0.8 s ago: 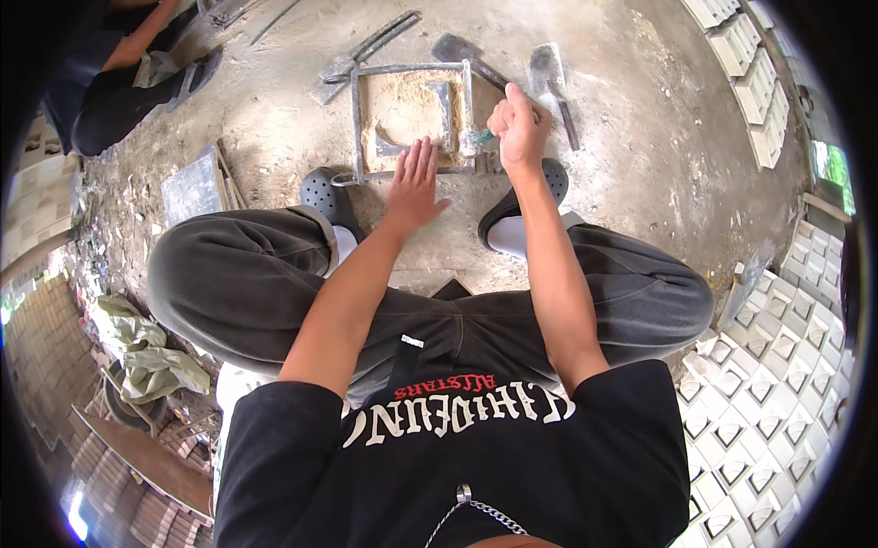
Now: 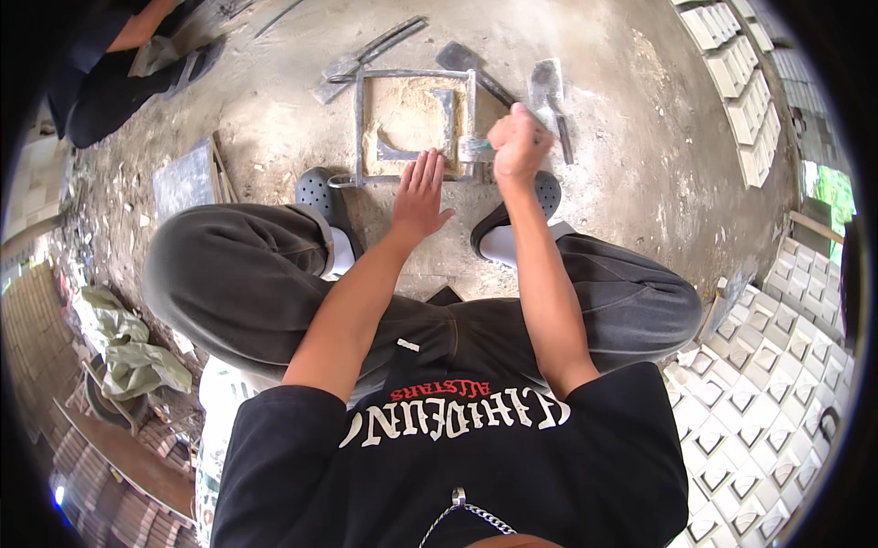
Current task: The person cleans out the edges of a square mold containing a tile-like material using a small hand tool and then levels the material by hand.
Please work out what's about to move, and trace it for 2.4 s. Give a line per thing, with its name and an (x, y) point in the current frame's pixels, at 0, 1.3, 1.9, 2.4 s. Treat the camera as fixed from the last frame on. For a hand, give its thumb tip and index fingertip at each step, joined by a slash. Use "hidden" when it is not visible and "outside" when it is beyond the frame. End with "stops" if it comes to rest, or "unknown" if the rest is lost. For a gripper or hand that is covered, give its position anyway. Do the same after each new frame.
small hammer with green handle: (480, 147) (500, 123) (489, 131) (480, 111)
left hand: (454, 213)/(435, 159) (462, 226)/(454, 173) (469, 211)/(444, 157) (401, 179)/(339, 161)
right hand: (516, 105)/(511, 142) (540, 83)/(533, 118) (514, 83)/(508, 115) (502, 66)/(494, 98)

